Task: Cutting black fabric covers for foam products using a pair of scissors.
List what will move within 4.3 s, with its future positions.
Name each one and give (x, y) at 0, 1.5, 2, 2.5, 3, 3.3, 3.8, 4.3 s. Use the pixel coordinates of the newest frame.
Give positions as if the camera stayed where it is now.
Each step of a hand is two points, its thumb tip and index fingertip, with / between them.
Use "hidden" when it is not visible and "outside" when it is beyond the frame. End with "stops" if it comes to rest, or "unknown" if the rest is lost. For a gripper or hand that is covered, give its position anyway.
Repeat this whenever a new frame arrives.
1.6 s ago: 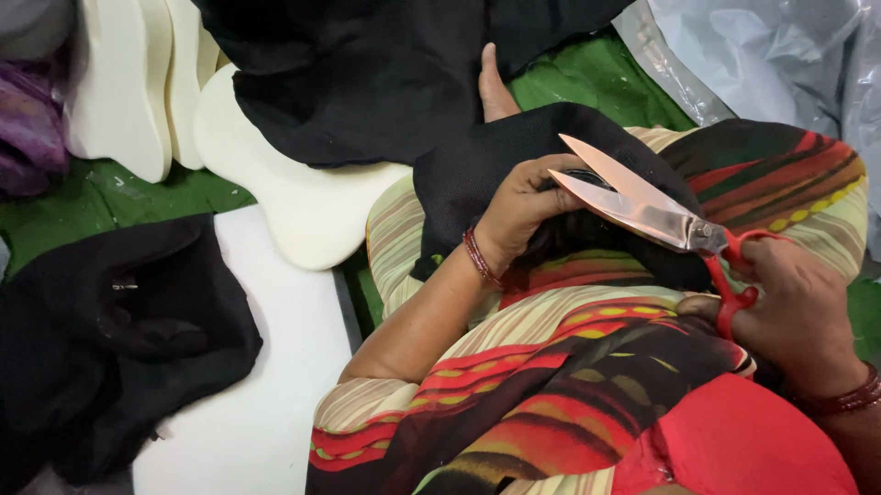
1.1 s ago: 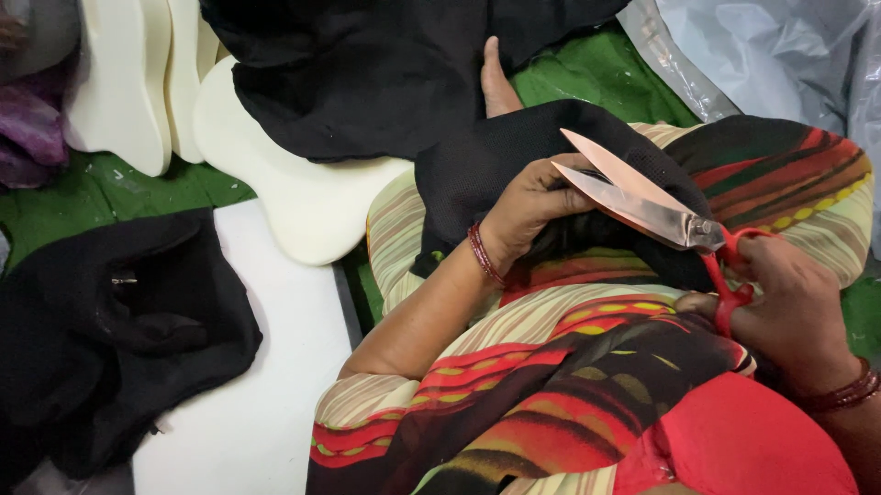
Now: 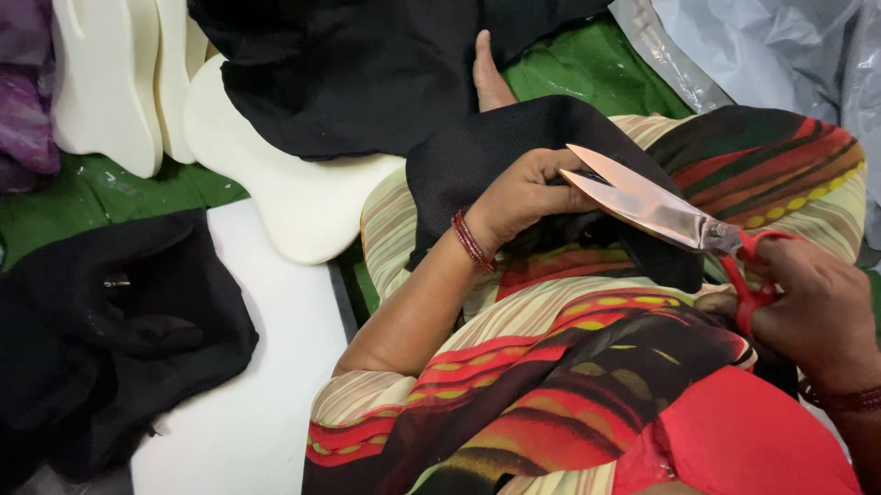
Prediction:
large red-handled scissors: (702, 231) (733, 229) (738, 244) (739, 248) (740, 243) (765, 193) (655, 209) (659, 208)
black mesh fabric cover: (537, 159) (537, 159) (536, 158) (536, 158) (534, 157) (554, 175) (557, 152) (571, 140)
left hand: (593, 200)/(613, 186) (602, 194)/(618, 184) (587, 181)/(599, 159) (591, 180)/(600, 158) (590, 182)/(602, 158) (571, 117)/(577, 100) (586, 147)/(582, 131) (609, 155)/(607, 131)
right hand: (730, 289)/(757, 261) (766, 298)/(790, 278) (765, 307)/(795, 296) (757, 320)/(796, 302) (781, 322)/(803, 306) (731, 281)/(769, 251) (661, 289)/(675, 286) (662, 281)/(668, 281)

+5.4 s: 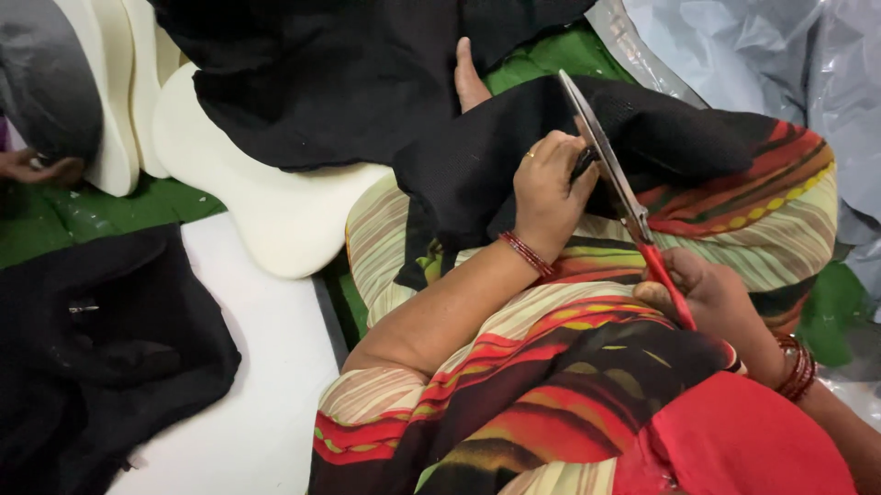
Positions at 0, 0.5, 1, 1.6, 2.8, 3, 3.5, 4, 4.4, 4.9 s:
large red-handled scissors: (633, 214) (634, 206) (634, 208) (621, 221) (879, 202) (840, 235) (854, 250) stops
left hand: (596, 164)/(587, 148) (596, 159)/(589, 142) (595, 157)/(590, 141) (588, 161)/(587, 139) (622, 169)/(627, 153) (616, 174)/(621, 161) (615, 204)/(624, 197) (623, 216)/(625, 198) (621, 218)/(620, 200) (624, 210)/(615, 199)
right hand: (640, 291)/(654, 284) (637, 287)/(653, 278) (640, 287)/(651, 275) (632, 296)/(652, 274) (836, 250)/(845, 259) (821, 267)/(841, 266) (664, 201)/(663, 176) (640, 211)/(641, 189) (640, 203)/(643, 194) (646, 204)/(643, 172)

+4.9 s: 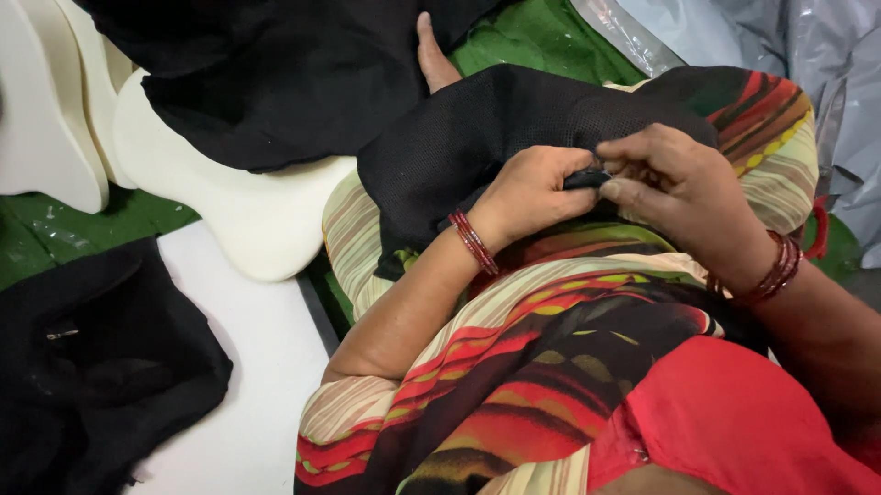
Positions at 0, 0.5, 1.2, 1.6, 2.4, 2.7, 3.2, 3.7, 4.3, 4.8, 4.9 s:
left hand: (596, 194)/(586, 183) (595, 198)/(605, 174) (588, 195)/(588, 178) (594, 203)/(582, 188) (585, 184)/(595, 175) (594, 187)/(599, 175) (582, 168)/(579, 171) (582, 178)/(583, 174) (594, 198)/(597, 190) (594, 204)/(587, 191) (594, 207)/(587, 192)
right hand: (615, 186)/(609, 154) (629, 168)/(632, 170) (616, 185)/(619, 170) (611, 193)/(622, 185) (611, 175)/(612, 154) (607, 163)/(613, 159) (627, 152)/(619, 139) (631, 162)/(623, 155) (630, 159)/(619, 150) (618, 206)/(613, 185) (615, 207)/(616, 189)

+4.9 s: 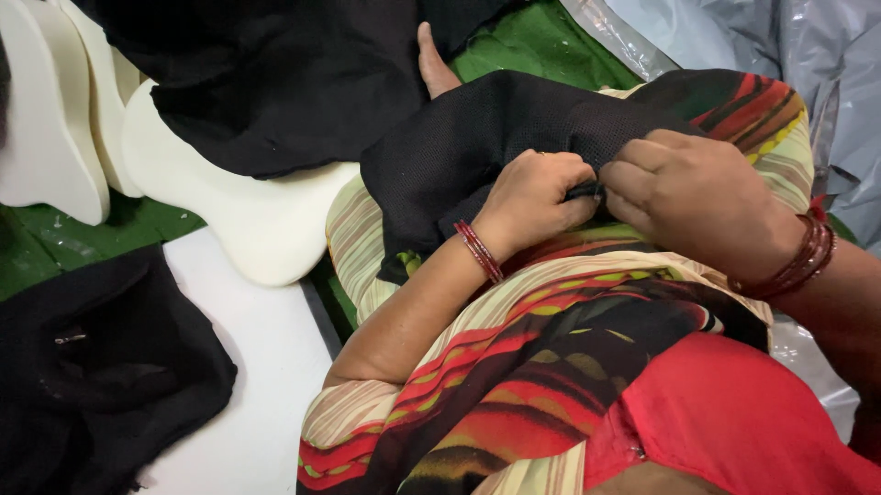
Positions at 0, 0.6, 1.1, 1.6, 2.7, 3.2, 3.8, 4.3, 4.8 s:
large red-handled scissors: (819, 201) (829, 190) (832, 187) (805, 189) (643, 215) (639, 217) (641, 217) (672, 223) (671, 232)
black mesh fabric cover: (523, 138) (530, 142) (577, 134) (544, 142) (505, 154) (513, 154) (515, 154) (503, 154) (497, 156)
left hand: (595, 204)/(588, 189) (594, 191)/(598, 186) (590, 174)/(578, 179) (577, 178)/(593, 166) (540, 186)/(558, 173) (545, 187)/(563, 178) (547, 185)/(565, 176) (540, 195)/(558, 187) (528, 201)/(544, 197)
right hand: (615, 204)/(616, 186) (760, 135)/(761, 142) (803, 239)/(816, 234) (788, 225)/(803, 229) (663, 294)/(695, 241) (655, 295)/(689, 246) (655, 296)/(685, 246) (699, 291)/(723, 245) (715, 287)/(726, 249)

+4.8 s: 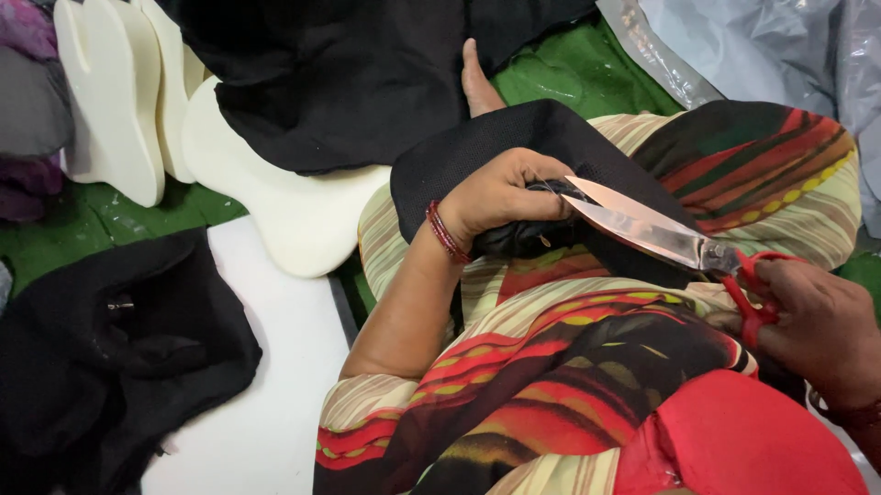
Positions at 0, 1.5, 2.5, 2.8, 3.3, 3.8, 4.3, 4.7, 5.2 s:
large red-handled scissors: (702, 252) (681, 234) (691, 236) (685, 234) (698, 229) (730, 251) (718, 251) (710, 254) (708, 255)
black mesh fabric cover: (537, 162) (558, 160) (556, 162) (552, 162) (550, 162) (540, 157) stops
left hand: (564, 208)/(580, 205) (589, 200)/(607, 178) (589, 201)/(607, 192) (587, 201)/(608, 192) (587, 202)/(606, 189) (571, 198)/(586, 184) stops
right hand: (742, 312)/(757, 274) (686, 315)/(723, 268) (699, 310)/(744, 262) (691, 314)/(732, 267) (720, 296)/(740, 265) (762, 324)/(801, 305) (772, 321)/(781, 291) (743, 329)/(767, 294) (739, 331)/(759, 299)

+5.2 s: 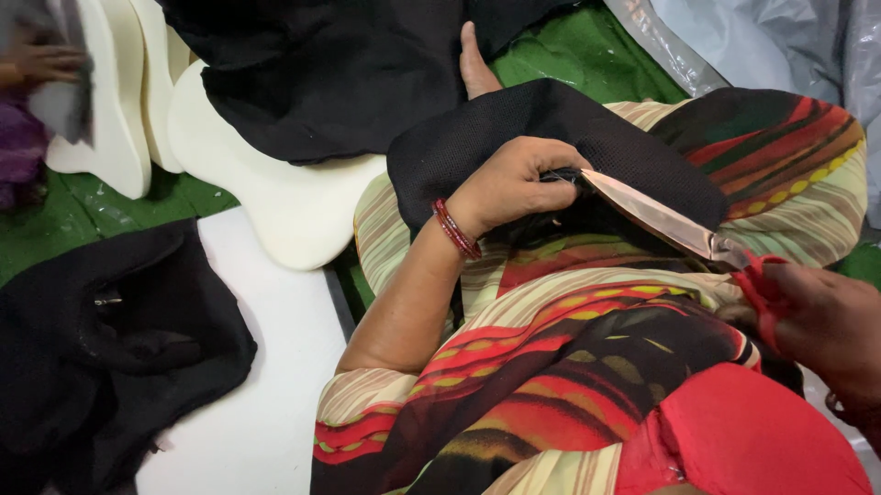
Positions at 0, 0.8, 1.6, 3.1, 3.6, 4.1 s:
large red-handled scissors: (710, 246) (723, 230) (737, 229) (725, 256) (734, 243) (745, 229)
black mesh fabric cover: (542, 147) (575, 147) (567, 146) (555, 149) (554, 156) (560, 160)
left hand: (572, 191)/(590, 180) (589, 163)/(595, 151) (568, 228)/(592, 191) (583, 196)/(591, 188) (539, 150)/(550, 144) (524, 116)/(533, 105)
right hand: (741, 323)/(762, 290) (723, 311)/(752, 275) (749, 300)/(775, 273) (785, 334)/(773, 292) unknown

